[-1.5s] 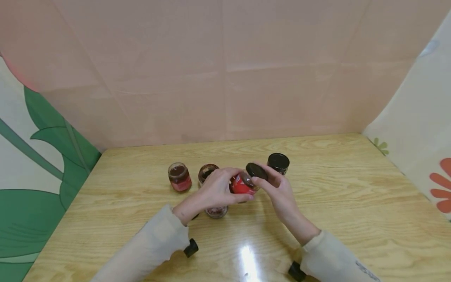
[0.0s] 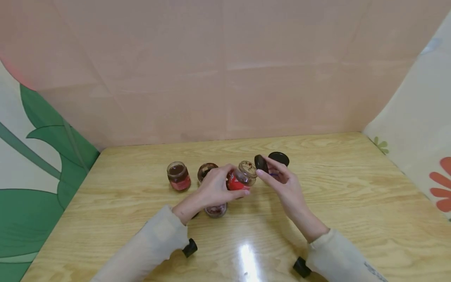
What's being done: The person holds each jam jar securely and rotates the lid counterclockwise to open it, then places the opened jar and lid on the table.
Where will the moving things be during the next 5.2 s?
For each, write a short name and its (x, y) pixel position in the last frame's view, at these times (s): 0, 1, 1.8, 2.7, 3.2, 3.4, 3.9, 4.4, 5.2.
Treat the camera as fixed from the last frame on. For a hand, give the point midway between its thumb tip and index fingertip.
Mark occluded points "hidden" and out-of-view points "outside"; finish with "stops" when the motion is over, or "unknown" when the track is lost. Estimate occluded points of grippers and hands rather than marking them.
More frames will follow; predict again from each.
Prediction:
red-labeled jam jar: (242, 177) (241, 170) (243, 170) (242, 170) (242, 169) (242, 169) (247, 169) stops
black jar lid with white inside: (261, 165) (264, 179) (256, 194) (251, 200) (250, 200) (251, 200) (255, 203) stops
left hand: (253, 182) (250, 173) (253, 172) (252, 172) (252, 172) (252, 170) (255, 159) (264, 156) (286, 157)
right hand: (270, 165) (270, 180) (263, 196) (261, 204) (260, 204) (260, 203) (270, 192) (283, 189) (303, 185)

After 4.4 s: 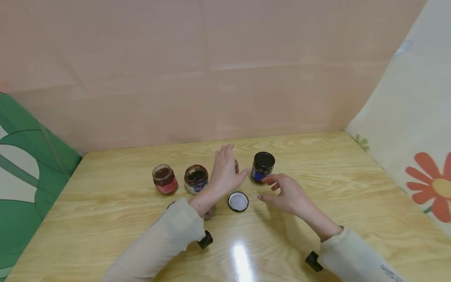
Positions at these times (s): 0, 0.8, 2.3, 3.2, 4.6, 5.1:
blue-labeled jam jar: (262, 169) (262, 169) (263, 169) (268, 176) (263, 179) (265, 179)
black jar lid with white inside: (264, 160) (264, 160) (264, 161) (276, 166) (277, 169) (279, 169)
left hand: (250, 156) (271, 157) (271, 168) (279, 175) (277, 180) (278, 179)
right hand: (269, 189) (288, 184) (290, 186) (289, 171) (285, 168) (286, 167)

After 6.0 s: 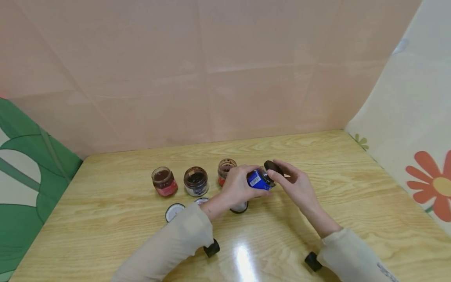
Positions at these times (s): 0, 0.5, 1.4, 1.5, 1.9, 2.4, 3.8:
blue-labeled jam jar: (261, 179) (262, 179) (263, 174) (264, 173) (264, 170) stops
black jar lid with white inside: (274, 169) (275, 169) (282, 163) (284, 164) (287, 169) (288, 176) (273, 197)
left hand: (274, 180) (275, 180) (275, 176) (275, 174) (274, 172) stops
right hand: (280, 165) (282, 171) (289, 164) (291, 164) (295, 168) (295, 175) (282, 200)

